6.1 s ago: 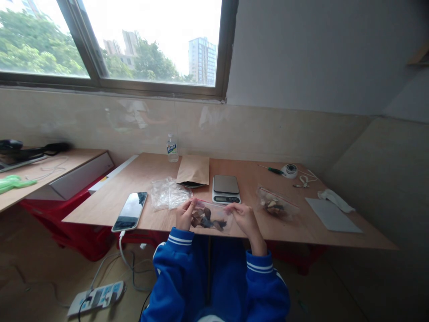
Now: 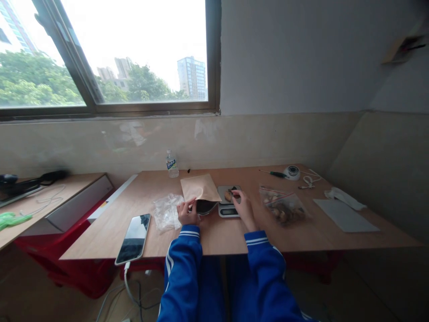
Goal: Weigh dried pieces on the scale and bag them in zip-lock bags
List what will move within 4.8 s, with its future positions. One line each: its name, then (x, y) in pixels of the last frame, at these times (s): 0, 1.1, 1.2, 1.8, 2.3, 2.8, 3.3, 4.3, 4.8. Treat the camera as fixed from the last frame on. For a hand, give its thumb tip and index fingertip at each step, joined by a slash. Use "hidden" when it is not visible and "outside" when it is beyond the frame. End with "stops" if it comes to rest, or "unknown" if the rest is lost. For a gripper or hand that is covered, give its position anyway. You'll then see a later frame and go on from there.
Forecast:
tan dried piece: hidden (239, 212) (239, 212) (239, 212) (240, 198) (236, 193) stops
small dark dried piece: hidden hidden hidden (215, 210) (241, 199) (244, 213) (260, 216) hidden hidden
right hand: (233, 197)/(231, 193) (201, 207)/(200, 204) (201, 208)/(199, 205) (219, 212)/(215, 212) (240, 199)/(240, 196) (245, 212)/(245, 208) (257, 215)/(259, 210) (200, 212)/(194, 205) unknown

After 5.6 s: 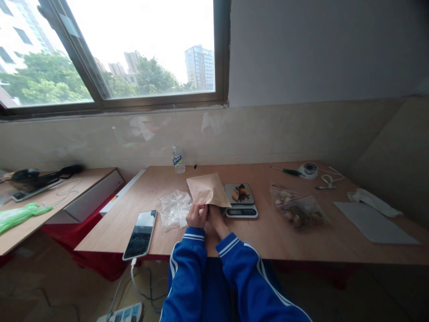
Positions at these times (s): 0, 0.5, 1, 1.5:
small bunch of dried slices: hidden (212, 218) (231, 195) (232, 197)
left hand: (205, 205)/(205, 204) (199, 201)/(198, 200) stops
right hand: (203, 210)/(200, 207) (212, 221)/(208, 214) (230, 194)/(230, 190) (206, 215)/(200, 206)

